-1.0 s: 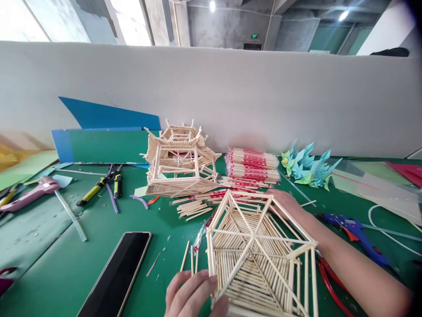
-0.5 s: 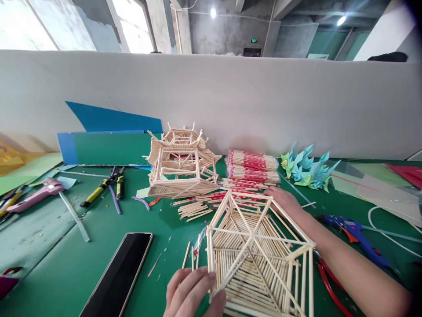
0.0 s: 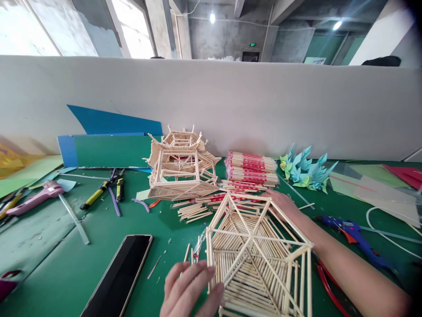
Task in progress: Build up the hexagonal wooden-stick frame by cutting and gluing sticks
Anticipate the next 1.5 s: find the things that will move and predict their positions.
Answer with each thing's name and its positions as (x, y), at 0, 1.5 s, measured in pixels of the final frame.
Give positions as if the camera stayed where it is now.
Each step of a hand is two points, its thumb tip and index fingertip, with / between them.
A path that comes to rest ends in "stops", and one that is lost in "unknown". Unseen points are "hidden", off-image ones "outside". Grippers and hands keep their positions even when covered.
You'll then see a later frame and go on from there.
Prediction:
left hand: (209, 308)/(219, 289) (188, 193)/(194, 177)

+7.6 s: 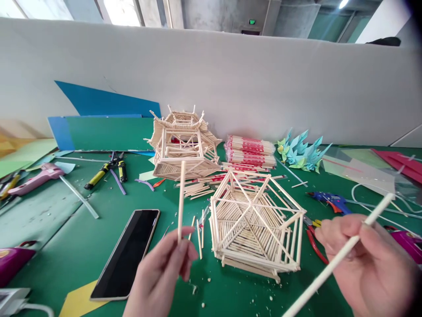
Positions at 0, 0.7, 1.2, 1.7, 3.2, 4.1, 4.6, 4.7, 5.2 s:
wooden stick trimmed to fit: (181, 203) (189, 215) (185, 214) (259, 248) (260, 257) (259, 257) stops
long wooden stick: (340, 257) (331, 253) (321, 194) hidden hidden hidden hidden hidden hidden
left hand: (191, 241)/(195, 235) (188, 231)/(186, 226) (183, 254)/(183, 247) (197, 258)/(218, 242) (217, 249)/(225, 238) (217, 248)/(227, 243) (217, 246)/(227, 243) (218, 246)/(227, 242) (219, 245)/(229, 238)
right hand: (357, 227)/(342, 240) (345, 226)/(337, 237) (323, 191)/(323, 191) (305, 189)/(300, 186) (309, 279)/(292, 262) (305, 271)/(297, 263) (304, 271)/(299, 265) (304, 271)/(301, 265) (301, 266)/(298, 265)

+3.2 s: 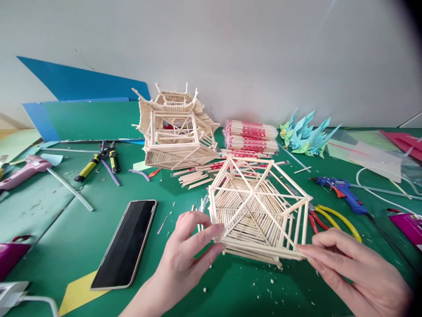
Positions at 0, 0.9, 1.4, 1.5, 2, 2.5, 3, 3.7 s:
wooden stick trimmed to fit: (262, 248) (261, 247) (262, 246) (262, 245) (261, 245) (254, 244) stops
left hand: (216, 241)/(225, 230) (215, 240)/(227, 235) (216, 238)/(227, 235) (217, 238)/(227, 234) (218, 237)/(228, 230) (283, 253)/(288, 247) (286, 255)/(292, 250) (296, 251)/(291, 266)
right hand: (314, 267)/(297, 251) (309, 259)/(301, 252) (308, 260)/(303, 254) (308, 259)/(305, 254) (306, 255)/(303, 255) (308, 251)/(299, 251) (314, 261)/(306, 259) (313, 259)/(308, 261)

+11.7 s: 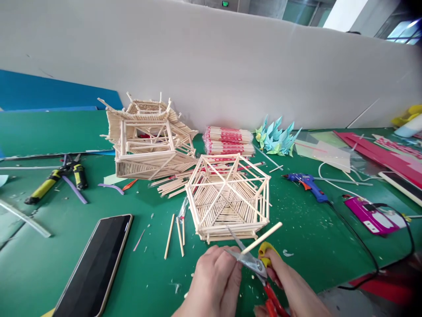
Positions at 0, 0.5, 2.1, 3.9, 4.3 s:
wooden stick trimmed to fit: (245, 252) (246, 251) hidden (199, 291) (165, 294)
red and yellow handled scissors: (262, 272) (263, 272) (299, 218) (294, 209) (294, 209)
right hand: (265, 311)/(260, 253) (267, 306)/(259, 254) (295, 217)/(301, 210) (248, 287)/(260, 297) (254, 260)/(250, 272)

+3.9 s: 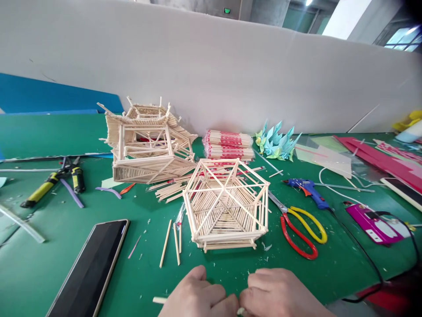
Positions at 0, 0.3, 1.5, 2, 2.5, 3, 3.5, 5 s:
wooden stick trimmed to fit: (194, 306) (159, 308) (292, 237) (266, 243) (238, 250) (222, 244) (224, 236) (237, 228)
left hand: (228, 291)/(222, 312) (214, 270)/(225, 270) unknown
right hand: (246, 303)/(258, 313) (253, 272)/(248, 285) (336, 234)/(323, 238) unknown

